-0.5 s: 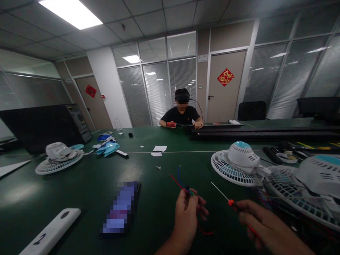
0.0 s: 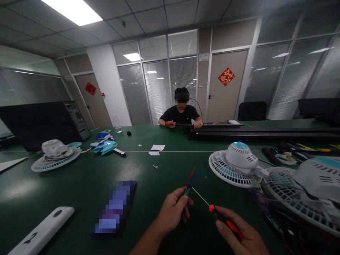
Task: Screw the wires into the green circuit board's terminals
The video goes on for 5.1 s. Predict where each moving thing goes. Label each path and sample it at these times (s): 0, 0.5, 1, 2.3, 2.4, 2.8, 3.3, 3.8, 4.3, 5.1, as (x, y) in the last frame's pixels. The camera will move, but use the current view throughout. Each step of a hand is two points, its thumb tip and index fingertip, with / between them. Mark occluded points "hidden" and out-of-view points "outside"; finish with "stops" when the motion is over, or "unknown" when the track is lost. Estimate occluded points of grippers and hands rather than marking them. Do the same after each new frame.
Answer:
orange and black screwdriver: (214, 210) (214, 212) (213, 213) (236, 206) (242, 213) (215, 192) (207, 200) (207, 199) (207, 201) (204, 200)
small green circuit board with wires: (187, 191) (188, 192) (188, 192) (205, 221) (202, 227) (202, 233) stops
left hand: (190, 194)/(192, 190) (192, 194)/(191, 190) (193, 195)/(191, 191) (200, 228)/(200, 224) (197, 232)/(197, 227) (198, 238)/(200, 233) stops

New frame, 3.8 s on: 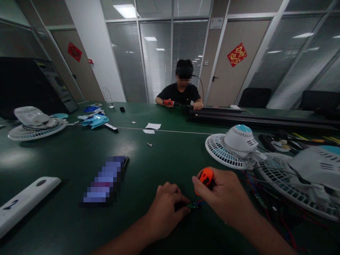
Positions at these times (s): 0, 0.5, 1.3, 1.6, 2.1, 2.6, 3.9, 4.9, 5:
orange and black screwdriver: (205, 179) (204, 181) (202, 180) (203, 180) (203, 180) (202, 180) (204, 184) (197, 179) (198, 181)
right hand: (193, 177)/(201, 190) (191, 183)/(200, 182) (189, 177)/(201, 188) (191, 176)/(197, 173) (189, 174)/(200, 186) (190, 175)/(199, 183) (194, 180)/(199, 186) (187, 176)/(195, 181) (189, 177)/(194, 182)

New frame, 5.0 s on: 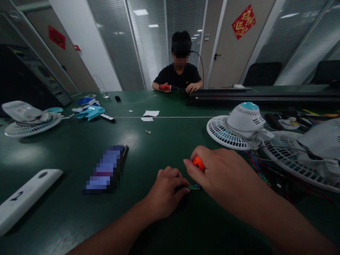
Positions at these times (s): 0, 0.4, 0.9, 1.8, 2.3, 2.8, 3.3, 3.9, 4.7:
right hand: (189, 161)/(195, 165) (191, 164)/(194, 166) (191, 164)/(195, 168) (185, 159)/(196, 167) (192, 161)/(197, 169) (192, 163)/(195, 170) (183, 158)/(194, 168) (191, 162)/(194, 167) (193, 162)/(195, 168)

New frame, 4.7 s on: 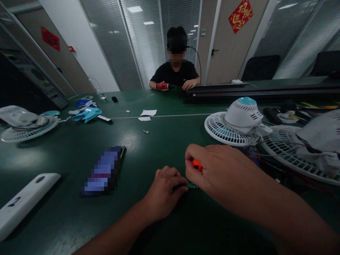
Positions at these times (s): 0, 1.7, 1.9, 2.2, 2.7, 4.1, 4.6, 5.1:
right hand: (188, 161)/(191, 166) (176, 160)/(190, 172) (180, 157)/(190, 165) (185, 159)/(188, 160) (187, 160)/(188, 162) (186, 162)/(188, 162) (188, 164)/(190, 165) (177, 154)/(194, 170)

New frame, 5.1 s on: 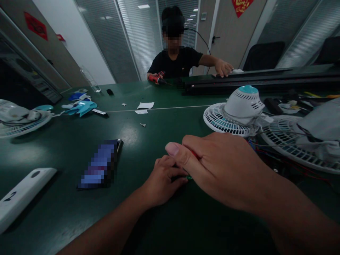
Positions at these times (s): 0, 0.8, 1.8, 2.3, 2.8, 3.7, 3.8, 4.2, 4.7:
right hand: (172, 145)/(190, 161) (183, 152)/(183, 149) (169, 156)/(188, 161) (182, 151)/(187, 156) (182, 153)/(186, 158) (183, 151)/(184, 156) (183, 152)/(185, 156) (183, 154)/(183, 153) (171, 150)/(187, 162)

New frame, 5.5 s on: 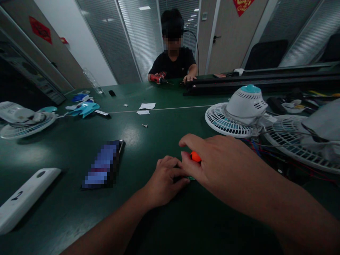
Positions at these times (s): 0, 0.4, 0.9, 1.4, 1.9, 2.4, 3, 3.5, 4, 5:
right hand: (184, 155)/(183, 151) (179, 154)/(184, 159) (177, 151)/(185, 155) (183, 149)/(186, 154) (183, 153)/(184, 148) (182, 150)/(188, 150) (185, 150)/(189, 154) (186, 154)/(187, 155) (175, 153)/(192, 165) (188, 155)/(187, 157)

